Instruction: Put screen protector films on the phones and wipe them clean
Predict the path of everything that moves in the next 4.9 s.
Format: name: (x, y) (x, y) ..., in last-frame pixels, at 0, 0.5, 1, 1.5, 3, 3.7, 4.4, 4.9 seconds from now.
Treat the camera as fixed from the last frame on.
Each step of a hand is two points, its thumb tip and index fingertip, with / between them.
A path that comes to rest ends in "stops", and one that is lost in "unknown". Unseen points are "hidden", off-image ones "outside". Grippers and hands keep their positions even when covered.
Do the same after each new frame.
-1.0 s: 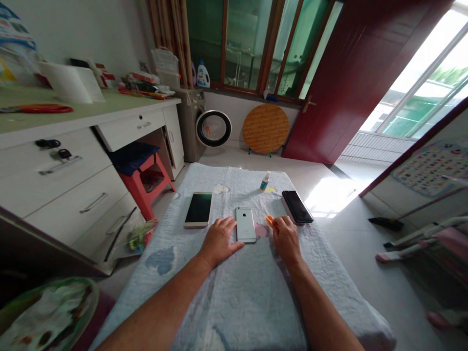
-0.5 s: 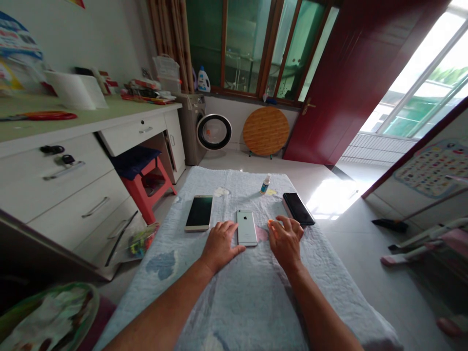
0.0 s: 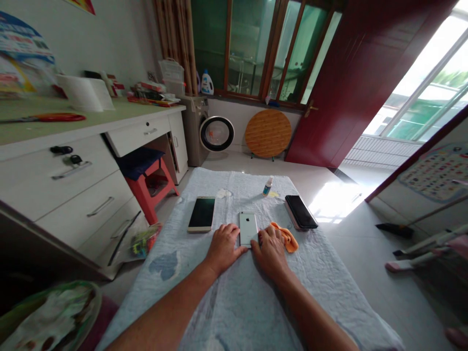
silver iPhone with black front: (249, 228) (251, 226) (258, 224) (249, 228) (262, 219) (300, 208) stops
left hand: (247, 248)/(242, 235) (252, 247)/(247, 234) (249, 250)/(247, 232) (245, 238)/(247, 230) (236, 235)/(244, 227) (238, 238)/(244, 228) (239, 240)/(246, 230) (218, 216)/(212, 202)
right hand: (254, 240)/(257, 239) (257, 238)/(257, 225) (268, 232)/(268, 221) (250, 241)/(249, 244) (264, 231)/(269, 212) (301, 215)/(307, 205) (299, 216)/(308, 207) (283, 221)/(285, 208)

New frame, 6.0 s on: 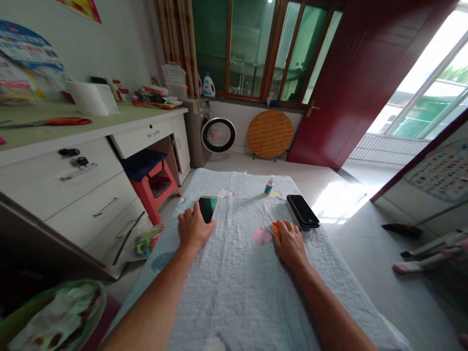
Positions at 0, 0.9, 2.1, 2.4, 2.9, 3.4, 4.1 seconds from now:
orange cleaning cloth: (276, 229) (274, 227) (255, 236) (254, 217) (254, 220) (256, 238) (245, 209)
large white-gold smartphone: (206, 211) (243, 225) (249, 231) stops
left hand: (211, 219)/(197, 203) (243, 239)/(238, 218) (253, 254)/(244, 228) stops
right hand: (277, 232)/(275, 223) (275, 228)/(273, 229) (257, 239)/(249, 237) (255, 219)/(251, 222) (254, 221)/(252, 227) (256, 238)/(254, 244) (244, 210)/(244, 216)

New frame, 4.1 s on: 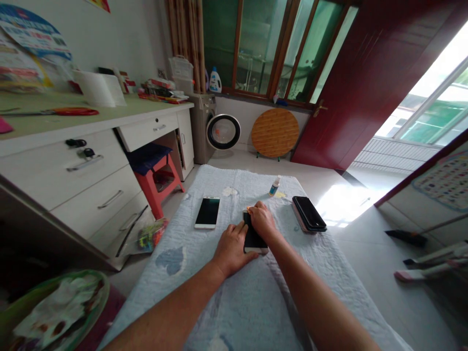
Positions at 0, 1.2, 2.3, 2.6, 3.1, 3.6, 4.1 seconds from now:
orange cleaning cloth: (249, 209) (244, 210) (243, 209) (258, 209) (247, 208) (246, 232) (246, 230)
left hand: (261, 255)/(253, 228) (261, 255)/(252, 226) (259, 254)/(251, 227) (258, 254)/(251, 227) (259, 256)/(252, 225) (255, 252)/(246, 214) (254, 253)/(244, 214)
right hand: (249, 210)/(248, 215) (243, 210)/(243, 214) (244, 208)/(243, 210) (259, 209)/(257, 212) (248, 209)/(245, 212) (247, 239)/(241, 240) (246, 233)/(242, 235)

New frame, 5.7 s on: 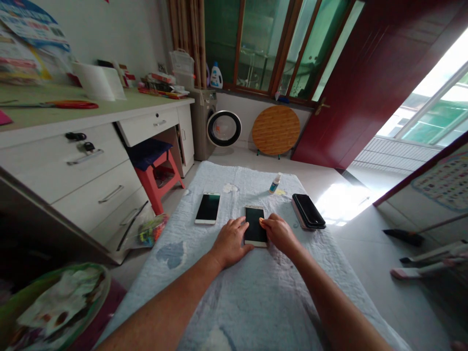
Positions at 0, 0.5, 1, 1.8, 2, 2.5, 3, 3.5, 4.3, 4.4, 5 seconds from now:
orange cleaning cloth: (263, 222) (250, 206) (261, 207) (249, 240) (253, 237) (252, 215) (251, 236) (259, 207) (260, 206) (261, 208) (257, 239)
right hand: (261, 222)/(260, 229) (249, 205)/(248, 210) (260, 206)/(259, 211) (249, 243)/(245, 246) (253, 240)/(249, 242) (252, 215)/(249, 217) (251, 239)/(248, 242) (257, 206)/(257, 211) (259, 205)/(258, 211) (260, 207)/(259, 213) (257, 240)/(253, 247)

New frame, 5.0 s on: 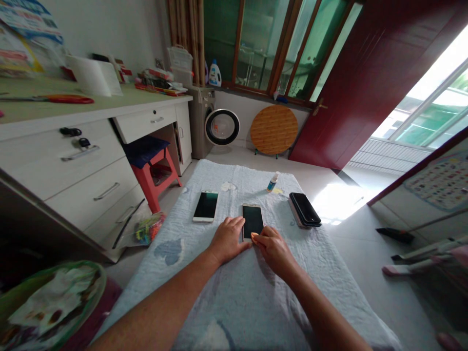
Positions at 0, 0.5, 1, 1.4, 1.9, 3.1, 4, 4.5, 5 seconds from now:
orange cleaning cloth: (254, 236) (260, 238) (246, 215) (244, 202) (252, 202) (268, 245) (257, 204) (245, 202) hidden
left hand: (251, 243)/(247, 221) (251, 245)/(247, 221) (252, 245)/(249, 221) (253, 245)/(248, 219) (253, 246)/(248, 223) (251, 245)/(248, 222) (251, 245)/(249, 222) (251, 244)/(249, 223) (250, 244)/(241, 207)
right hand: (254, 237)/(251, 244) (261, 239)/(255, 241) (249, 216)/(244, 220) (244, 203)/(241, 205) (253, 202)/(253, 204) (268, 243)/(267, 250) (260, 203)/(258, 207) (246, 201)/(245, 203) (244, 208)/(240, 212)

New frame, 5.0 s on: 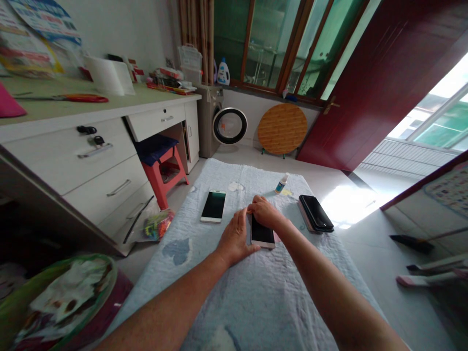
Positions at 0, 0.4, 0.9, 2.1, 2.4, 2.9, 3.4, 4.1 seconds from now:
orange cleaning cloth: hidden hidden hidden (252, 240) (256, 219) (252, 208) hidden hidden
left hand: (258, 247)/(250, 209) (256, 244)/(248, 207) (257, 245)/(254, 216) (257, 244)/(253, 218) (262, 247)/(256, 226) (262, 248)/(265, 234) (262, 246)/(257, 232) (262, 245)/(260, 223)
right hand: (252, 210)/(248, 214) (251, 238)/(250, 239) (254, 243)/(251, 243) (257, 243)/(253, 247) (258, 222)/(252, 221) (256, 207)/(252, 210) (256, 229)/(255, 233) (259, 231)/(256, 235)

